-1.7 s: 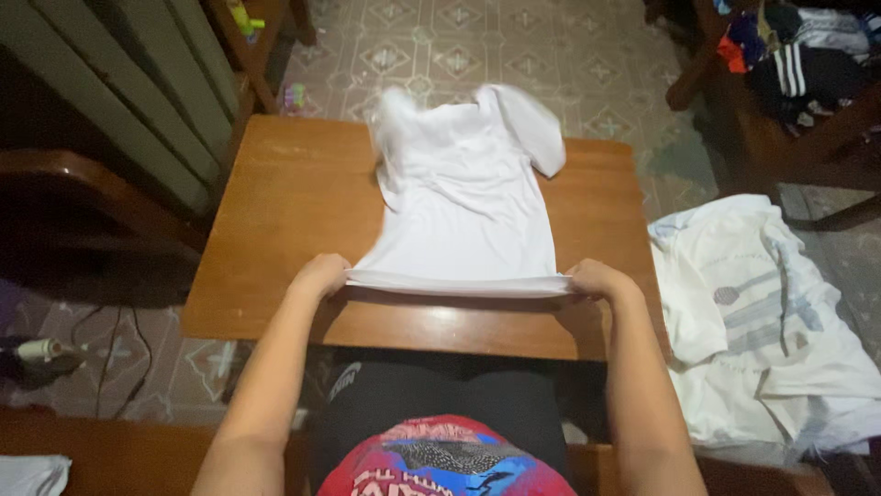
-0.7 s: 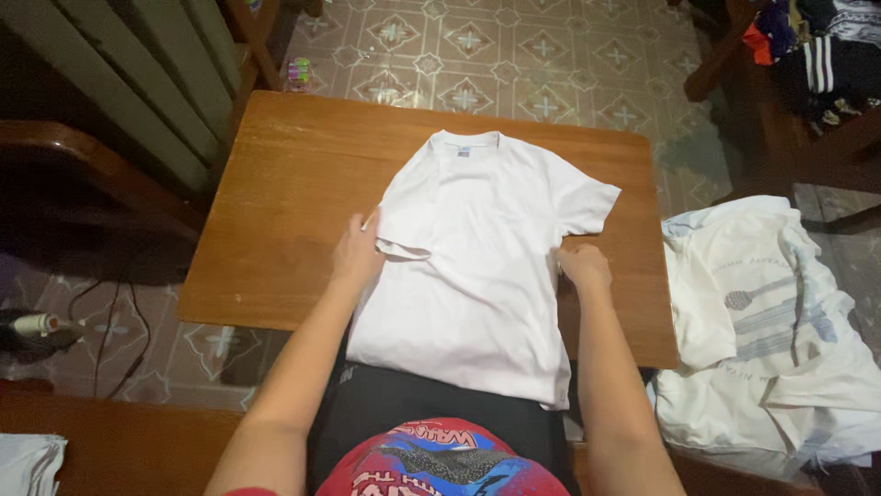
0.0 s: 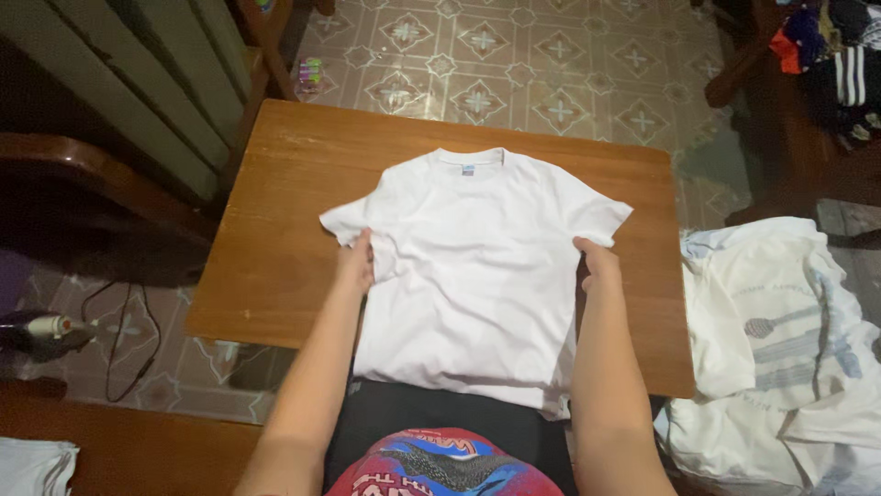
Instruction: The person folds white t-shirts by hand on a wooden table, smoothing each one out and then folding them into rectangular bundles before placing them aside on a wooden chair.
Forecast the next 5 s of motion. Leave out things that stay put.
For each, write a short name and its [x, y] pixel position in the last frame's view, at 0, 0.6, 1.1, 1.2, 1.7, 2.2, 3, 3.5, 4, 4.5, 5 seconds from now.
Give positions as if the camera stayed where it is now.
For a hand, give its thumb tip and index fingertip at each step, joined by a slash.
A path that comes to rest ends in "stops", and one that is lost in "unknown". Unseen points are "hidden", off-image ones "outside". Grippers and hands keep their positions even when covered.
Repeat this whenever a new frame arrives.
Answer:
plain white t-shirt: [471, 269] [470, 289] [477, 300] [478, 298] [475, 264] [479, 244] [468, 255] [476, 165] [453, 240] [445, 239] [464, 222]
left hand: [366, 228]/[374, 233] [341, 241]/[370, 245] [371, 247]/[376, 252] [374, 237]/[381, 259] [322, 180]/[323, 179] [320, 149]/[320, 135] [306, 108]/[303, 96] [327, 190]/[318, 172] [339, 300]/[319, 274] [534, 225]/[540, 219] [555, 240]/[565, 231]
right hand: [575, 238]/[584, 245] [597, 226]/[603, 239] [604, 237]/[608, 240] [604, 235]/[608, 242] [676, 213]/[682, 210] [661, 185]/[662, 173] [664, 163]/[663, 150] [619, 214]/[635, 200] [573, 316]/[582, 312] [563, 324]/[572, 320] [565, 298]/[582, 272]

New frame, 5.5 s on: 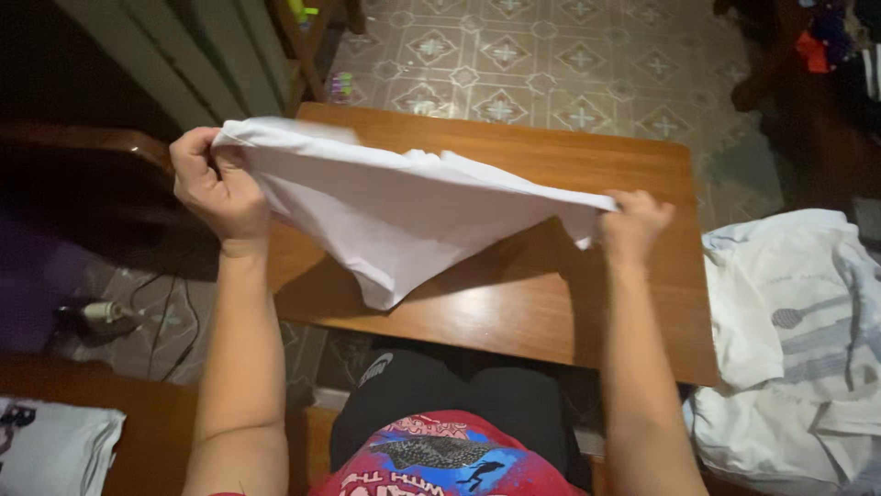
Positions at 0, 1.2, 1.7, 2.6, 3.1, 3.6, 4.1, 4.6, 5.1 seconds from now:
plain white t-shirt: [399, 209] [475, 295] [474, 277] [488, 200] [481, 219] [480, 225] stops
left hand: [226, 133]/[222, 137] [338, 218]/[325, 215] [316, 185]/[317, 186] [333, 238]/[328, 229] [318, 256]/[315, 243] [474, 246]/[474, 246] [432, 236]/[433, 225] [386, 237]/[369, 215] [395, 232]/[387, 216]
right hand: [612, 211]/[609, 196] [619, 247]/[624, 249] [652, 222]/[651, 218] [639, 276]/[656, 260] [639, 283]/[651, 275] [620, 262]/[616, 250] [587, 269]/[618, 243] [529, 241]/[543, 221] [434, 225]/[444, 220]

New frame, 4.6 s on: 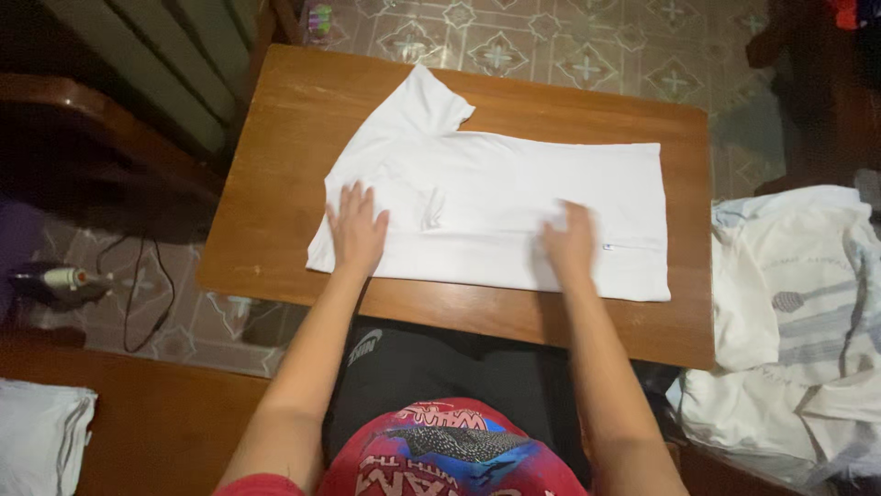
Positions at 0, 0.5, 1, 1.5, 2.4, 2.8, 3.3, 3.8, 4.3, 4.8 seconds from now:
plain white t-shirt: [493, 209] [496, 213] [500, 213] [493, 210] [505, 205] [505, 205] [497, 202] [503, 212] [493, 249] [496, 255]
left hand: [387, 214]/[368, 188] [398, 211]/[389, 191] [359, 196]/[379, 204] [321, 219]/[315, 219] [441, 242]/[442, 232] [401, 226]/[390, 211] [370, 131]/[376, 126] [342, 181]/[337, 163] [358, 231]/[348, 222] [348, 184]/[330, 182]
right hand: [545, 224]/[561, 201] [440, 202]/[451, 196] [416, 271]/[415, 266] [434, 261]/[435, 253] [568, 260]/[618, 245] [584, 285]/[634, 268] [609, 174]/[608, 165] [654, 223]/[660, 220] [636, 283]/[631, 278] [474, 228]/[480, 217]

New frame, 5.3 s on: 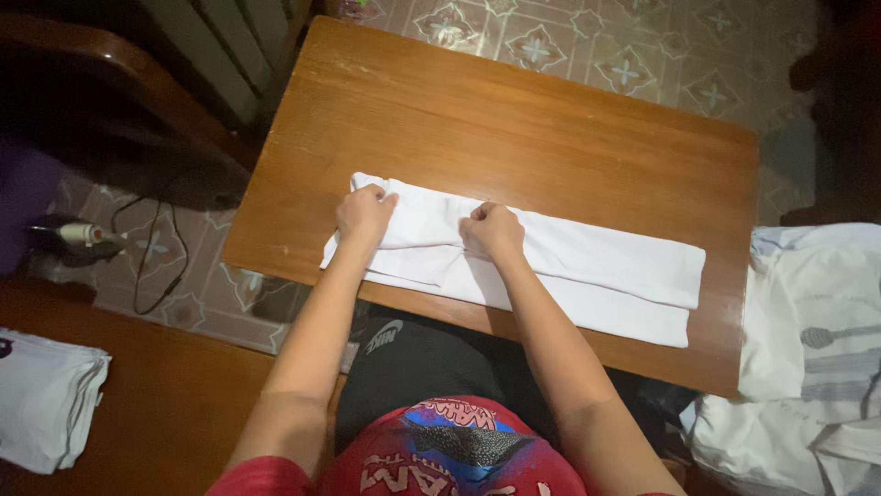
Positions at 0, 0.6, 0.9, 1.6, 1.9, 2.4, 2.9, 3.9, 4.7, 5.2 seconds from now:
left hand: [393, 199]/[382, 197] [397, 267]/[400, 257] [399, 218]/[386, 197] [348, 171]/[347, 169] [369, 196]/[362, 192] [386, 223]/[376, 203] [372, 211]/[358, 191] [449, 234]/[445, 208] [540, 269]/[537, 225] [563, 302]/[567, 259]
right hand: [468, 225]/[476, 226] [475, 263]/[468, 254] [472, 238]/[486, 212] [460, 233]/[476, 217] [459, 230]/[472, 224] [468, 232]/[475, 223] [465, 228]/[476, 217] [518, 238]/[528, 224] [617, 264]/[667, 253] [666, 298]/[685, 299]

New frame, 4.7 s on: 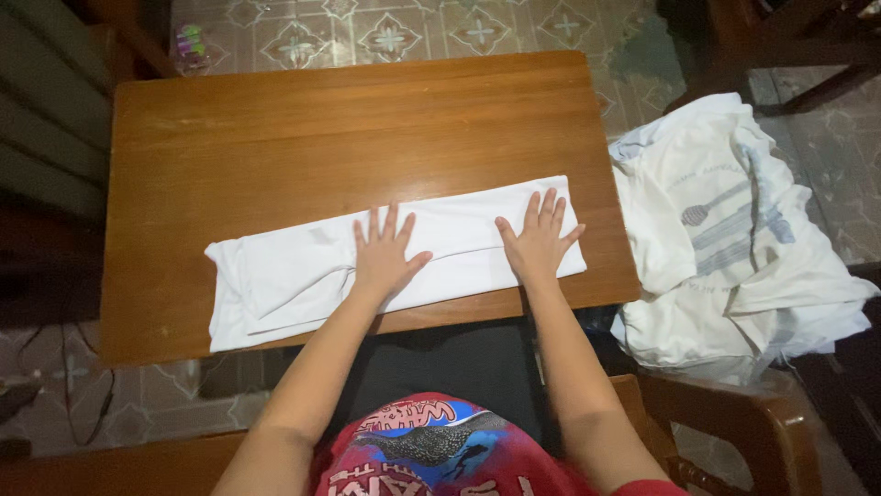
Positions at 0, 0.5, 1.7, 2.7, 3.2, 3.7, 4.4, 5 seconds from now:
plain white t-shirt: [399, 262] [400, 263] [386, 262] [380, 272] [378, 267] [349, 267] [340, 263] [338, 262]
left hand: [431, 254]/[413, 213] [465, 275]/[453, 234] [318, 260]/[300, 242] [368, 263]/[332, 241] [417, 237]/[390, 213] [306, 247]/[328, 240] [305, 253]/[315, 239] [347, 256]/[318, 230]
right hand: [499, 221]/[540, 195] [555, 235]/[574, 228] [397, 272]/[410, 253] [435, 256]/[464, 224] [457, 262]/[449, 243] [356, 266]/[358, 216] [316, 293]/[322, 233] [361, 282]/[382, 234]

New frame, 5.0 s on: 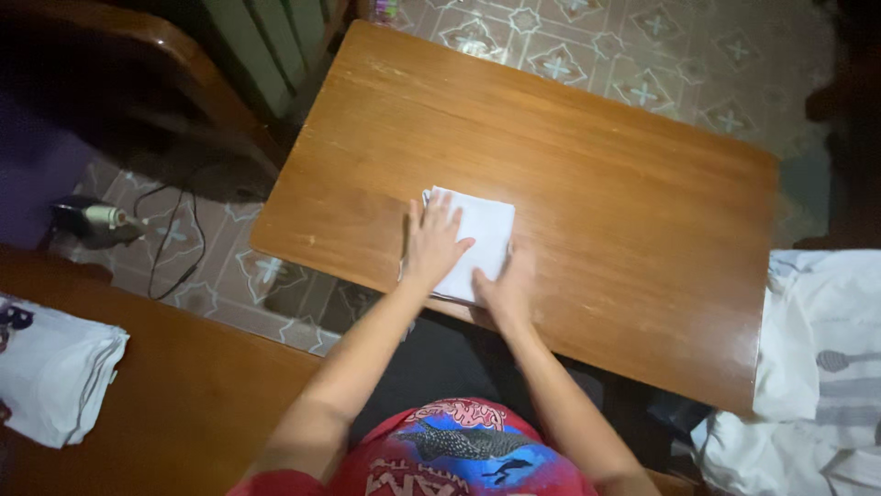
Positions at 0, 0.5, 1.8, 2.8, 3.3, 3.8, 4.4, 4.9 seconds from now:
plain white t-shirt: [461, 245] [438, 231] [91, 374] hidden hidden hidden [251, 403] [251, 403]
cream t-shirt with blue-gray print: [823, 375] [823, 375] [823, 375] [823, 375] [823, 375] [830, 402] [622, 272] [522, 247]
left hand: [471, 244]/[457, 209] [440, 268]/[445, 236] [179, 367]/[143, 352] [640, 390]/[658, 368] [785, 442]/[797, 436] [728, 349]/[732, 331] [528, 189]/[523, 182] [617, 314]/[615, 297]
right hand: [474, 272]/[513, 239] [477, 256]/[489, 238] [187, 353]/[179, 335] [664, 380]/[666, 368] [733, 388]/[743, 380] outside [686, 333]/[691, 329] [637, 319]/[643, 322]

